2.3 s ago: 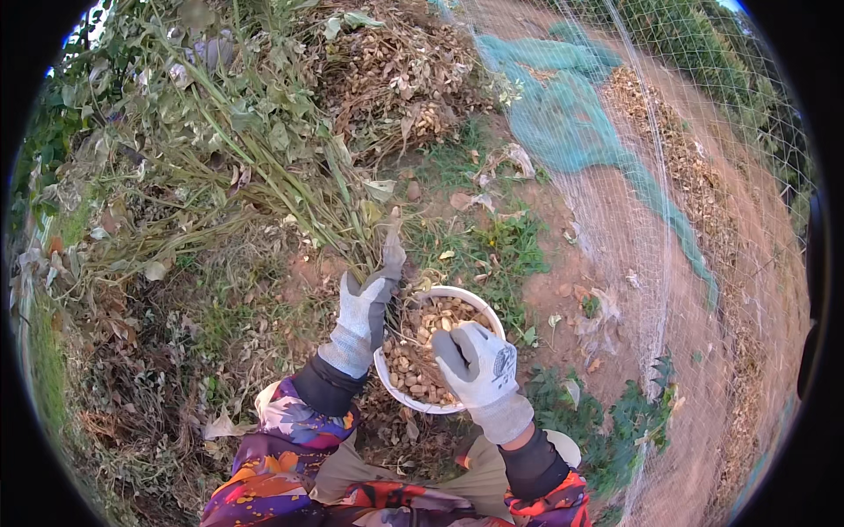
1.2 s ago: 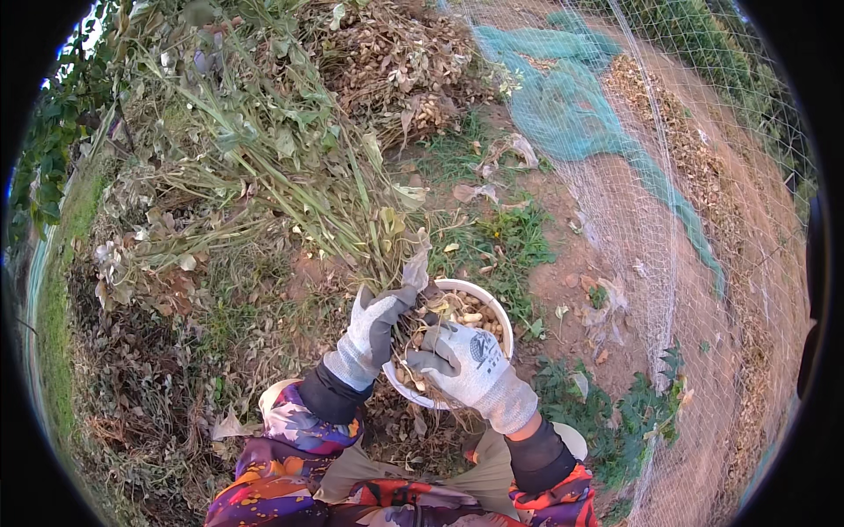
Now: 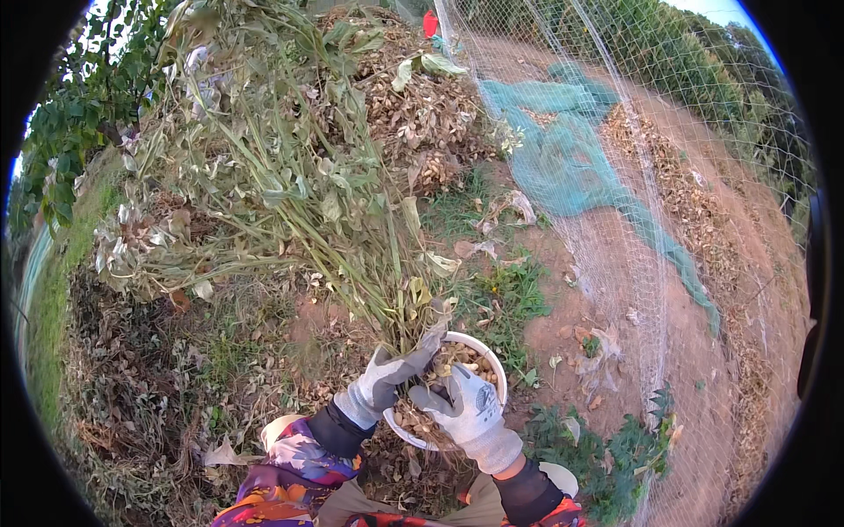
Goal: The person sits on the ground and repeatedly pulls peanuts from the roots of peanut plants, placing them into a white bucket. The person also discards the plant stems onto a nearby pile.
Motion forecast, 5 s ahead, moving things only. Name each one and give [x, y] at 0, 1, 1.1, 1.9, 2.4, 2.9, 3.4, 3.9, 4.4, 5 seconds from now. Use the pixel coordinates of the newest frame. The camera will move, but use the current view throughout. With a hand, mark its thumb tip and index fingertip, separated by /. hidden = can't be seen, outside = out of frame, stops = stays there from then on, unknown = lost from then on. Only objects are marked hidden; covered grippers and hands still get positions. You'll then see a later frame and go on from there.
leafy green peanut plant: [336, 231] [358, 244] [363, 246] [322, 222] [355, 213] [343, 214] [318, 208] [191, 210] hidden hidden
left hand: [414, 359]/[426, 338] [424, 377]/[420, 351] [423, 379]/[418, 355] [405, 379]/[408, 366] [446, 396]/[425, 316] [439, 367]/[416, 314] [432, 356]/[390, 294] [304, 356]/[250, 297] unknown
right hand: [417, 398]/[436, 390] [434, 372]/[431, 360] [436, 372]/[431, 356] [470, 372]/[472, 352] [450, 356]/[452, 340] [420, 348]/[417, 335] [546, 223]/[547, 193] [501, 331]/[510, 320] [487, 368]/[491, 368] [503, 383]/[508, 366]

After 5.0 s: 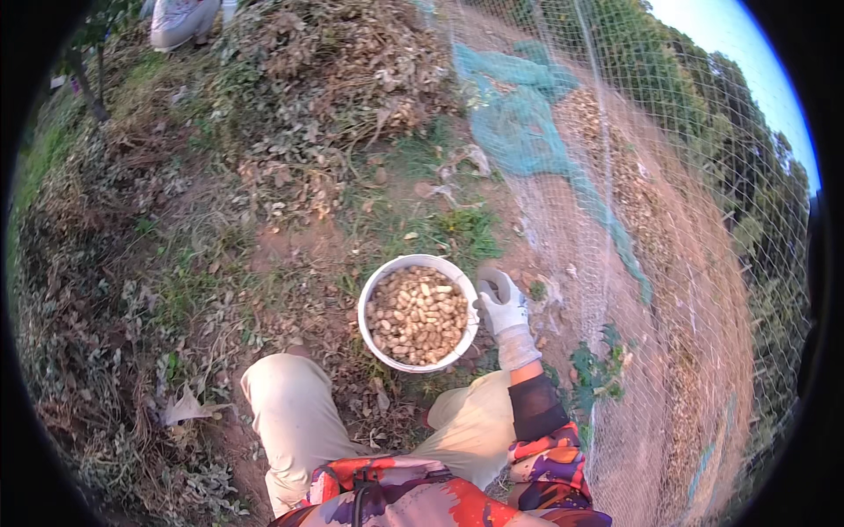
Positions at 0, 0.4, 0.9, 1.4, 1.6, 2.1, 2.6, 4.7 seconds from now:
dry peanut plant with pod cluster: hidden hidden hidden hidden [286, 181] [286, 181] [286, 181] [282, 222]
left hand: [85, 417]/[80, 415] [261, 226]/[260, 208] [346, 224]/[351, 209] [197, 259]/[190, 268] [220, 289]/[214, 296] [262, 261]/[261, 260] [321, 214]/[298, 199] [332, 262]/[334, 256]
right hand: [481, 296]/[484, 281] outside unknown

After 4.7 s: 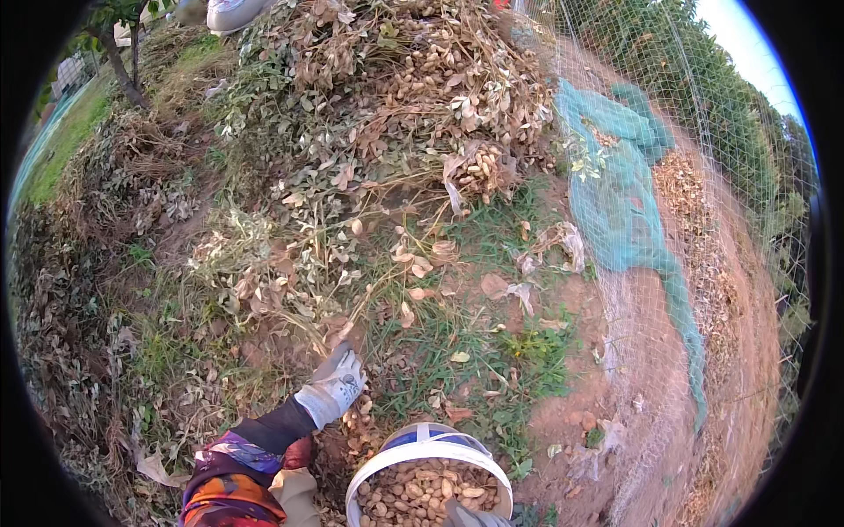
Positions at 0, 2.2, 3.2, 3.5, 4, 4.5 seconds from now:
dry peanut plant with pod cluster: [290, 300] [244, 351] stops
left hand: [344, 378]/[349, 370] [363, 303]/[367, 291] outside outside outside [289, 424]/[314, 401]
right hand: outside/[459, 508] [450, 493]/[451, 464] outside/[455, 519] outside [608, 514]/[659, 489] outside/[559, 506]

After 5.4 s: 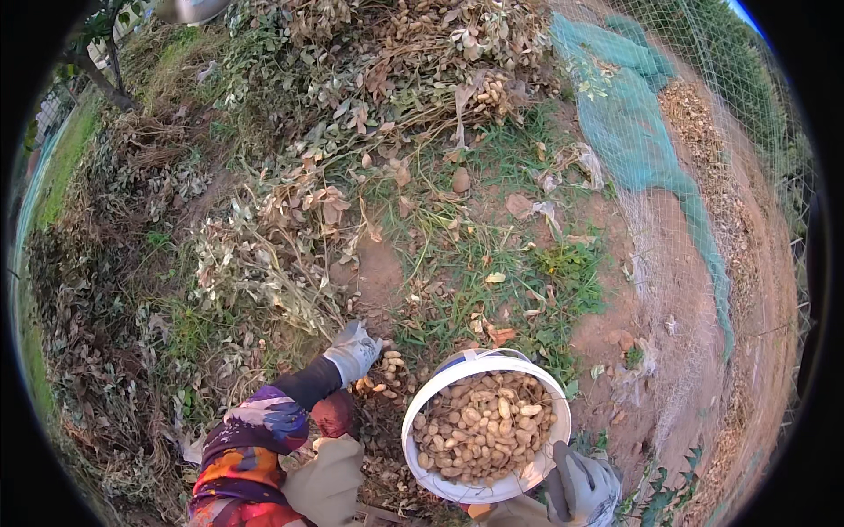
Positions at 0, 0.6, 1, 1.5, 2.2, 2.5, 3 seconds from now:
dry peanut plant with pod cluster: [290, 296] [205, 320] [161, 296] [162, 435] outside [380, 514] [363, 480]
left hand: [366, 358]/[373, 344] [343, 298]/[337, 278] [338, 319]/[341, 277] outside/[561, 493] [535, 505]/[573, 484] [525, 479]/[559, 456] [518, 465]/[539, 428]
right hand: [562, 479]/[571, 451] [563, 502]/[595, 470] [596, 498]/[634, 462] outside/[654, 462] outside/[636, 476] outside/[600, 452] [541, 520]/[573, 438]

